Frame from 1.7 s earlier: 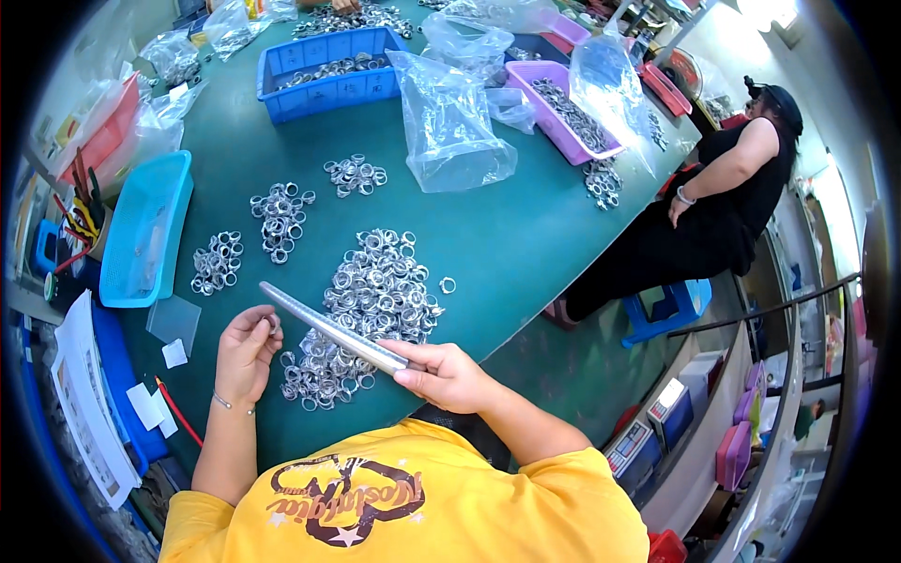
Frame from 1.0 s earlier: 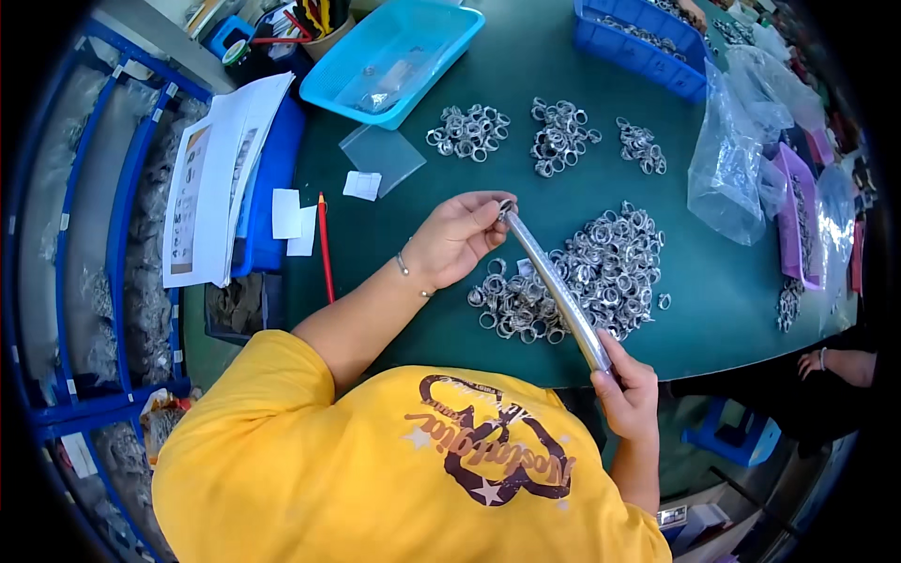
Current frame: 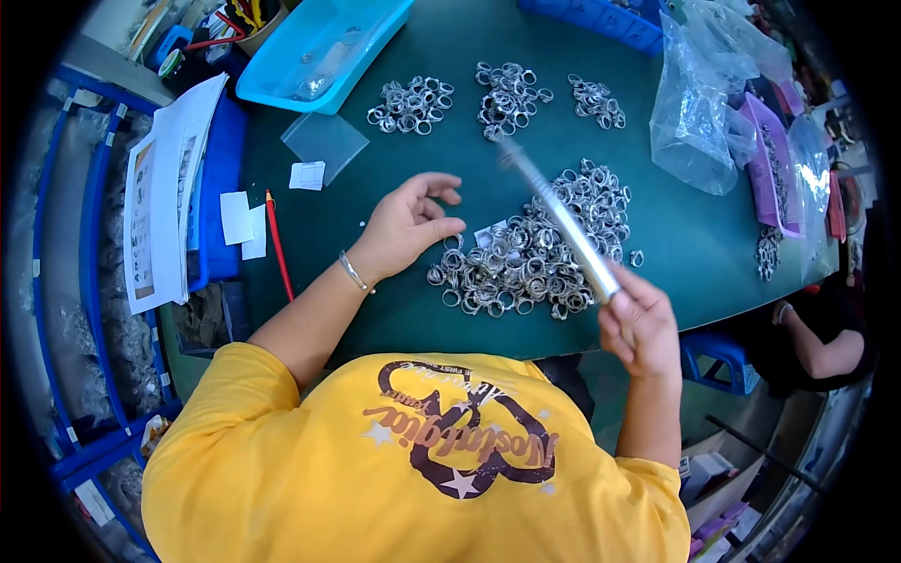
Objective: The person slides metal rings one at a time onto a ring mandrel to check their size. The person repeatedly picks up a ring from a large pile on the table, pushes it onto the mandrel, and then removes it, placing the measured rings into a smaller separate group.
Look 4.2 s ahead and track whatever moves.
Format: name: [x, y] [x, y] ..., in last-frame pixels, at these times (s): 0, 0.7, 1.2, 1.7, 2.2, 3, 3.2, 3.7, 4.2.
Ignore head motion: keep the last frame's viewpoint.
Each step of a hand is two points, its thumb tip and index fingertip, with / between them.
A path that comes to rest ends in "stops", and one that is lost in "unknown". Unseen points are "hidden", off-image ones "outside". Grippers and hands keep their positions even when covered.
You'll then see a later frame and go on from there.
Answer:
tapered steel ring mandrel: [570, 228] [557, 223] [493, 265] [523, 262] [652, 193] [554, 246] [527, 276] [495, 280] [496, 282]
silver metal ring: hidden [442, 182] [479, 253] [459, 199] [618, 109] hidden hidden hidden hidden
silver metal ring: hidden hidden hidden hidden [436, 281] [454, 223] [440, 204] [468, 260] [474, 266]
left hand: [458, 226]/[462, 194] [430, 186]/[446, 172] [472, 270]/[483, 244] [453, 226]/[457, 199] [442, 268]/[444, 258] [448, 228]/[455, 218] [432, 214]/[439, 184] [463, 283]/[474, 240] [472, 293]/[479, 258]
right hand: [617, 295]/[600, 263] [600, 320]/[600, 270] [549, 340]/[545, 290] [577, 335]/[570, 286] [675, 232]/[658, 207] [598, 340]/[595, 284] [584, 354]/[580, 302] [565, 344]/[551, 300] [569, 344]/[555, 302]

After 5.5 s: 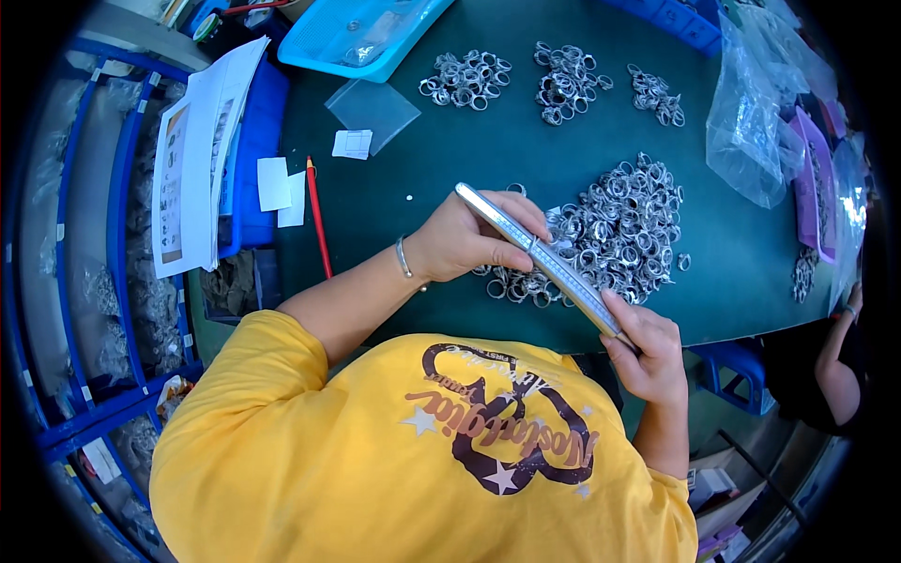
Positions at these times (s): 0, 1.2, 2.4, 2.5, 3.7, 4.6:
tapered steel ring mandrel: [550, 263] [645, 238] [573, 260] [575, 256] [611, 251] [622, 259]
silver metal ring: [517, 190] [513, 187] [522, 199] [505, 174] [426, 43] hidden
left hand: [529, 269]/[543, 234] [526, 206]/[516, 186] [508, 196]/[524, 183] [505, 188]/[521, 177] [416, 58]/[407, 42] [523, 203]/[527, 196]
right hand: [610, 340]/[606, 292] [657, 338]/[669, 289] [615, 343]/[621, 294] [616, 343]/[622, 294] [635, 343]/[648, 295] [636, 353]/[653, 306]

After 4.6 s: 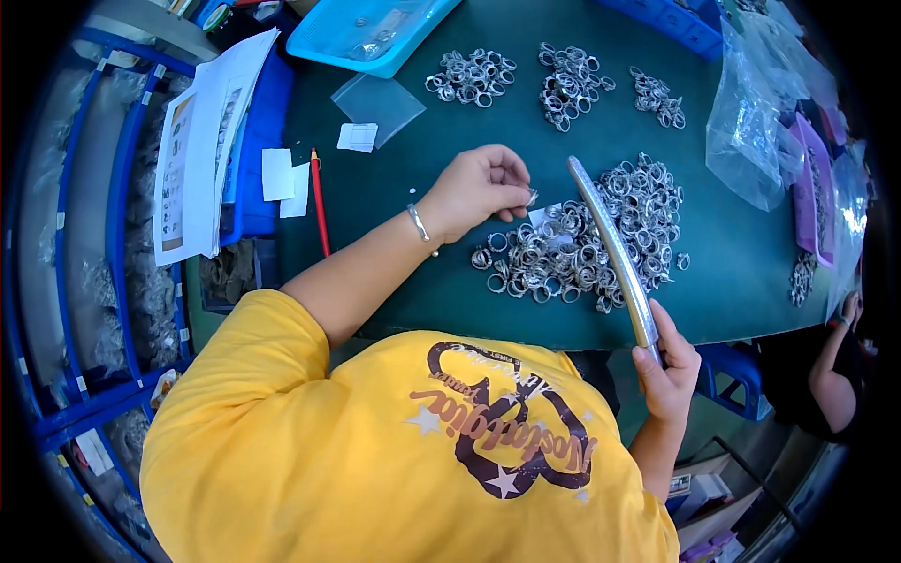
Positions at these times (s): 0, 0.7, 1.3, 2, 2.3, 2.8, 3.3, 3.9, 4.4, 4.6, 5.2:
tapered steel ring mandrel: [622, 258] [549, 262] [584, 259] [654, 243] [636, 239] [631, 240] [587, 258] [560, 262] [640, 257] [642, 256] [594, 265]
silver metal ring: [531, 197] [536, 245] hidden hidden hidden hidden hidden hidden hidden hidden hidden
silver metal ring: hidden hidden hidden hidden hidden [551, 214] [531, 159] [550, 231] [549, 120] stops
left hand: [525, 199]/[529, 193] [534, 274]/[546, 237] [468, 125]/[488, 118] [580, 166]/[568, 154] [546, 225]/[544, 215] [543, 221]/[543, 215] [512, 157]/[519, 153] [540, 262]/[553, 231] [538, 129]/[541, 107] [556, 192]/[560, 178] [528, 172]/[544, 160]
right hand: [636, 351]/[653, 304] [602, 340]/[604, 294] [616, 344]/[626, 295] [651, 333]/[673, 292] [643, 327]/[663, 282] [638, 329]/[657, 283] [618, 345]/[630, 297] [605, 343]/[612, 296] [644, 347]/[662, 304] [643, 346]/[662, 303] [622, 348]/[633, 303]

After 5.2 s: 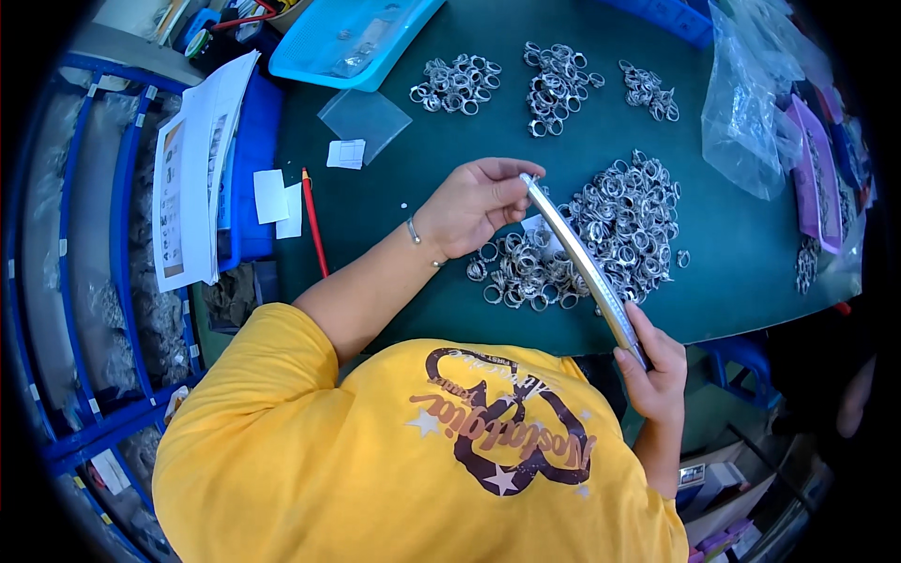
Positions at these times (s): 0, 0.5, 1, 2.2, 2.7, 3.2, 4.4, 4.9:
tapered steel ring mandrel: [591, 269] [563, 265] [627, 243] [574, 258] [564, 261] [576, 242] [574, 256] [556, 263]
silver metal ring: [531, 180] [547, 241] [538, 119] hidden hidden hidden hidden hidden
silver metal ring: hidden [542, 194] [542, 194] [532, 198] [543, 234] [555, 210] hidden hidden
silver metal ring: hidden hidden hidden hidden hidden hidden [496, 164] [530, 237]
left hand: [517, 180]/[534, 166] [545, 263]/[556, 234] [539, 131]/[542, 109] [522, 214]/[539, 183] [538, 259]/[556, 223] [548, 217]/[560, 195] [487, 169]/[501, 146] [528, 268]/[542, 230]
right hand: [622, 351]/[631, 306] [608, 345]/[612, 298] [637, 338]/[651, 290] [611, 342]/[619, 293] [610, 342]/[613, 294] [607, 335]/[616, 285] [611, 342]/[618, 291] [607, 341]/[608, 292]

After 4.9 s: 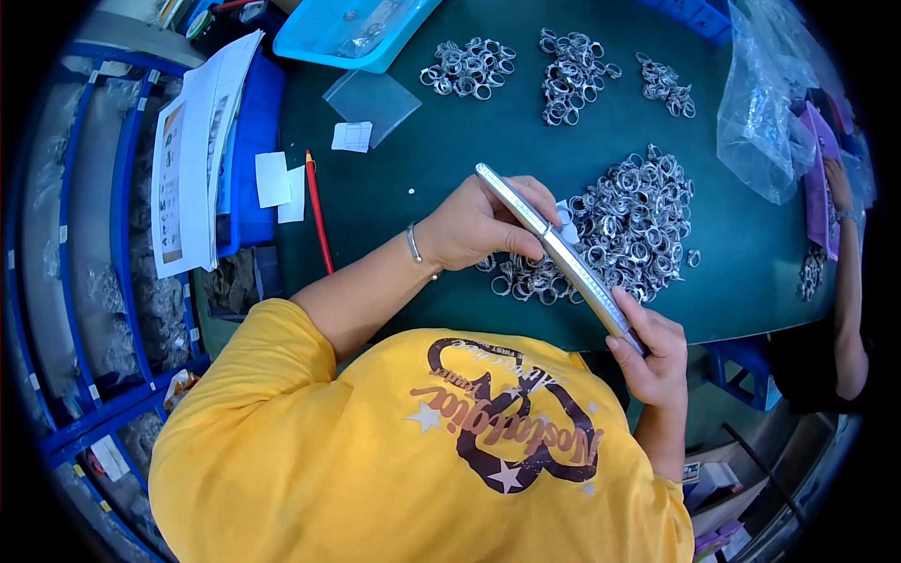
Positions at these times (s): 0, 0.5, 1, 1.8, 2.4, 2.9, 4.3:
tapered steel ring mandrel: [567, 256] [578, 252] [674, 242] [622, 255] [575, 246] [612, 246] [562, 279]
silver metal ring: [546, 231] [560, 224] [542, 107] stops
silver metal ring: hidden hidden hidden [542, 173] [540, 197] [483, 123] [510, 236]
left hand: [540, 261]/[556, 223] [555, 242]/[569, 217] [530, 117]/[534, 102] [535, 166]/[545, 166] [532, 212]/[544, 180] [463, 112]/[492, 113] [495, 249]/[509, 207]
right hand: [615, 338]/[619, 289] [620, 338]/[627, 289] [668, 339]/[689, 293] [639, 344]/[655, 296] [619, 333]/[627, 285] [634, 337]/[645, 288] [602, 368]/[608, 326]

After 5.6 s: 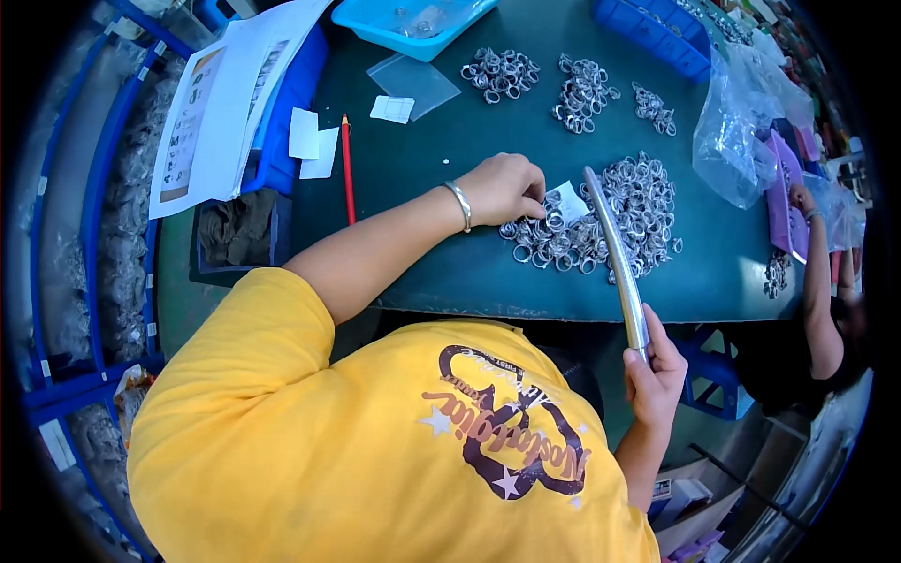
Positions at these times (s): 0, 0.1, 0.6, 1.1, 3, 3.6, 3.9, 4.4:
tapered steel ring mandrel: [624, 266] [616, 264] [601, 240] [610, 246] [603, 235] [600, 232] [581, 238] [560, 235]
silver metal ring: hidden hidden [512, 209] [516, 214] [480, 81] hidden hidden hidden
silver metal ring: hidden hidden hidden hidden hidden [527, 185] [523, 152] [539, 193]
left hand: [537, 217]/[533, 204] [528, 213]/[529, 205] [511, 194]/[516, 190] [506, 217]/[517, 200] [479, 95]/[482, 70] [531, 188]/[532, 178] [511, 153]/[525, 146] [536, 213]/[544, 187]
right hand: [629, 353]/[645, 310] [624, 352]/[638, 309] [626, 317]/[632, 275] [630, 327]/[640, 284] [622, 310]/[631, 269] [619, 309]/[631, 265] [613, 313]/[619, 269] [602, 307]/[604, 260]

